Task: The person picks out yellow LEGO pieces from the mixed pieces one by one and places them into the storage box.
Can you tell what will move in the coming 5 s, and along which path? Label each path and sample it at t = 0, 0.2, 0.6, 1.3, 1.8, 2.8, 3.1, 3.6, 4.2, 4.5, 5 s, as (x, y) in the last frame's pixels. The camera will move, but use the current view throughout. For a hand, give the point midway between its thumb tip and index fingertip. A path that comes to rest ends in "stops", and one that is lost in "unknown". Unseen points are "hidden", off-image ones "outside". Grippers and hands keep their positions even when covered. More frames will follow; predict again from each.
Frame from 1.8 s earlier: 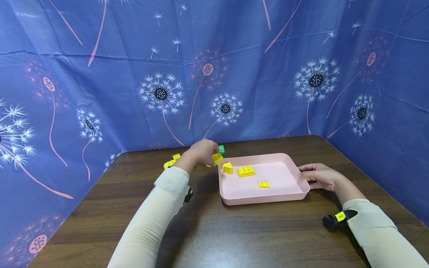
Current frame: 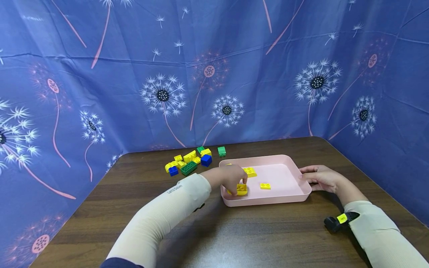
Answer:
left hand: (244, 193) (244, 194) (245, 190) (229, 173) (211, 171) (182, 158) (178, 160) (178, 167) (175, 169) (175, 166) (175, 164)

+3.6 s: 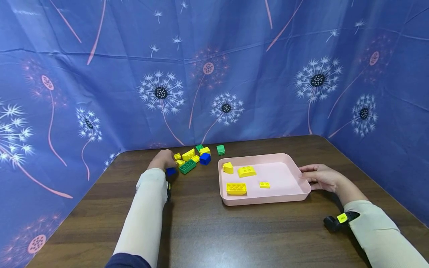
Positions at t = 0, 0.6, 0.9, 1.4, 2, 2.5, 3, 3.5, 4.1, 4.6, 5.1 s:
wide curved yellow LEGO brick: (170, 165) (172, 165) (172, 164) (166, 165) (169, 163) (178, 165) (191, 167) (207, 170) (230, 173) (255, 182) (258, 191)
left hand: (177, 166) (174, 167) (173, 165) (173, 162) (178, 161) (186, 164) (200, 167) (216, 171) (239, 177) (262, 186) (269, 195)

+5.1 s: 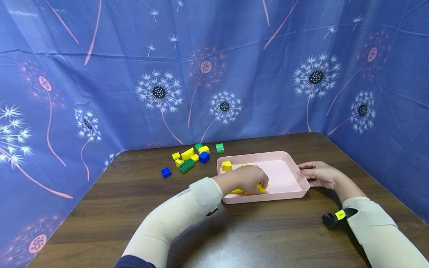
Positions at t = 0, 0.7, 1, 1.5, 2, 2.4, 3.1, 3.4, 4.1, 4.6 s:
left hand: (268, 193) (262, 193) (262, 190) (246, 178) (217, 165) (204, 159) (199, 152) (196, 151) (193, 156) (192, 153)

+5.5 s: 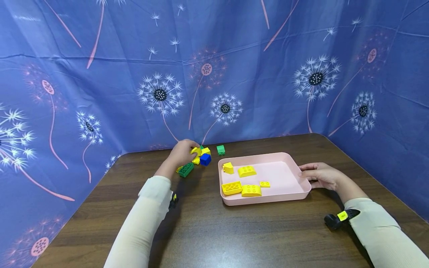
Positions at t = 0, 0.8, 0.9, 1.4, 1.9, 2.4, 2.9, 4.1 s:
long yellow LEGO brick: (196, 151) (222, 159) (225, 160) (235, 172) (236, 176) (235, 176) (234, 177) (232, 177)
left hand: (202, 151) (229, 161) (231, 162) (242, 174) (242, 179) (240, 180) (238, 176) (207, 166)

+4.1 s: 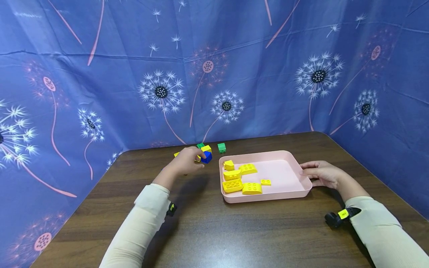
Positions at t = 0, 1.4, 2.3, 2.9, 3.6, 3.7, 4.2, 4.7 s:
small sloped yellow LEGO brick: hidden (180, 164) (180, 163) (186, 160) (209, 163) (211, 163) (223, 164) (230, 166)
left hand: (207, 164) (182, 164) (181, 162) (188, 160) (212, 163) (215, 163) (226, 163) (234, 168)

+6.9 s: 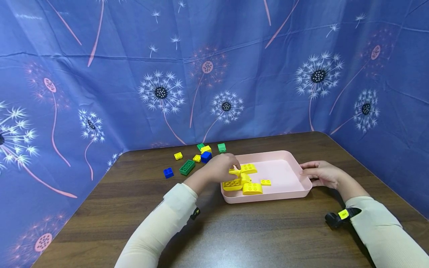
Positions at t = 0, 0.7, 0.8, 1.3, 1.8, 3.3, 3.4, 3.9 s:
left hand: (243, 176) (227, 165) (225, 163) (215, 155) (209, 156) (204, 162) (204, 162) (204, 157)

